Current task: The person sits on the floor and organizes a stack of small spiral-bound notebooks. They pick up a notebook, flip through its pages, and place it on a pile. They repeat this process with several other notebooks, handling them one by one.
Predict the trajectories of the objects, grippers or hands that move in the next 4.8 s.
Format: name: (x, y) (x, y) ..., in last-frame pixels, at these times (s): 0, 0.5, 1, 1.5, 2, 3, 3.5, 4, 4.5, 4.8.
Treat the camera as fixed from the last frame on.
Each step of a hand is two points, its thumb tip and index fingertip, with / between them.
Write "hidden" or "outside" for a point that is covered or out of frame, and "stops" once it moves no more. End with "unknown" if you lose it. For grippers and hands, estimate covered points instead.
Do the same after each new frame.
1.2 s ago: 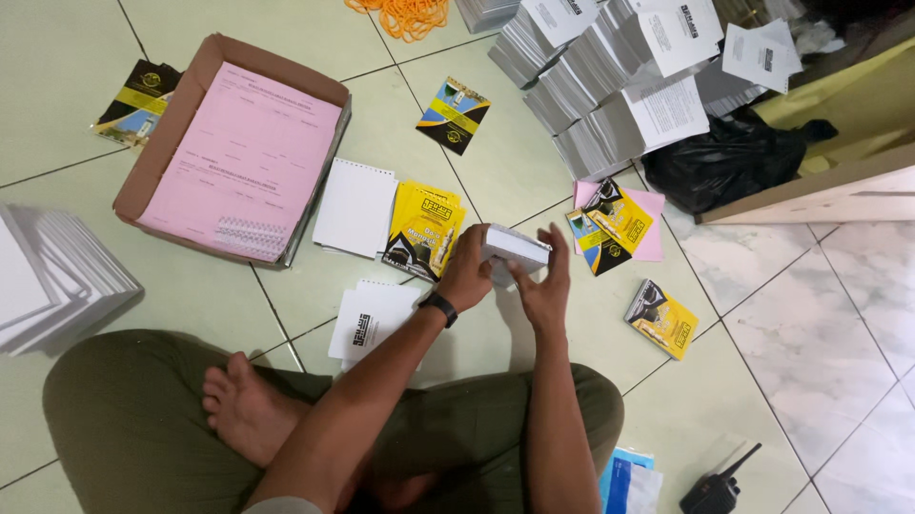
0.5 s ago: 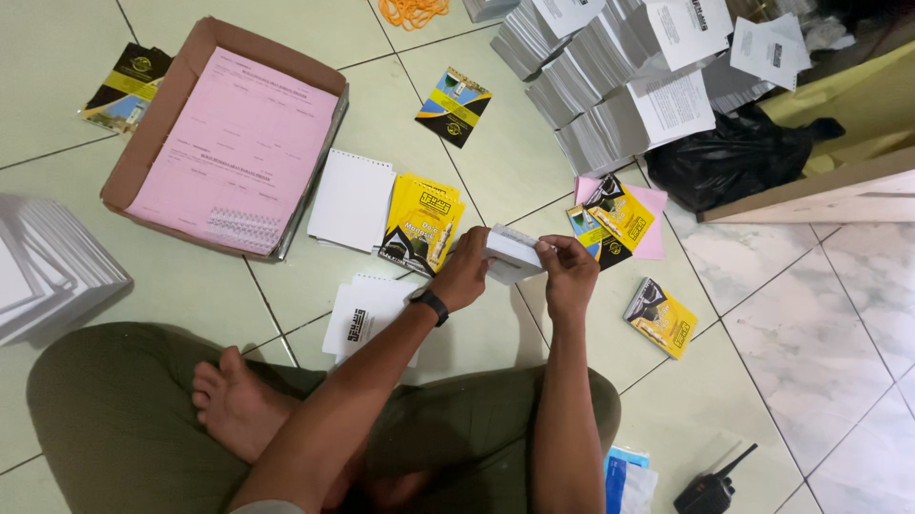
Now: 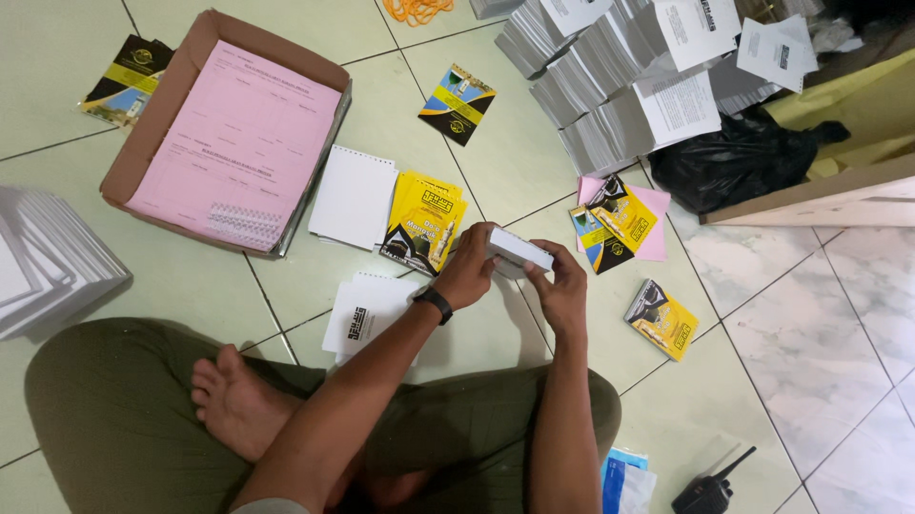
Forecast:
right hand: (526, 263)/(534, 243) (533, 259)/(545, 241) (533, 262)/(550, 247) (534, 263)/(552, 249) (559, 246)/(550, 247) (543, 267)/(540, 265) (545, 268)/(544, 270) (543, 266)/(536, 268) (548, 263)/(542, 246) (549, 265)/(547, 245)

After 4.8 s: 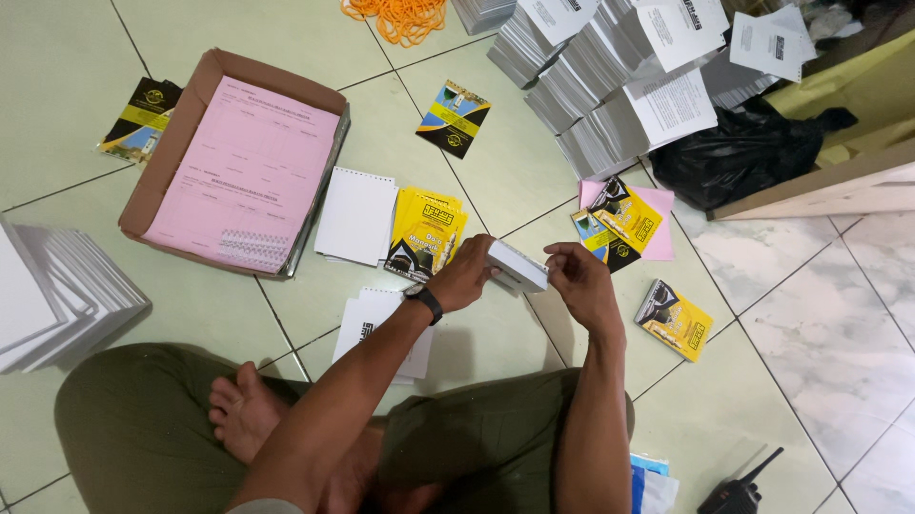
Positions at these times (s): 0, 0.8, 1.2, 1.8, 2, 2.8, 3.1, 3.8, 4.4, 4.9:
small white hole-punched notebook block with black title: (516, 267) (520, 259) (523, 253) (520, 254) (504, 274) (388, 333) (388, 337) (383, 346) stops
left hand: (492, 269)/(498, 253) (496, 266)/(492, 244) (497, 261)/(488, 242) (506, 258)/(489, 241) (488, 275)/(471, 255) (365, 342)/(346, 310) (380, 379)/(390, 350) (386, 367)/(374, 357) (382, 357)/(381, 341) (383, 349)/(383, 336)
right hand: (550, 270)/(546, 250) (539, 273)/(549, 248) (528, 268)/(540, 254) (528, 266)/(540, 254) (518, 286)/(531, 275) (402, 361)/(418, 361) (404, 367)/(409, 377) (419, 348)/(404, 359) stops

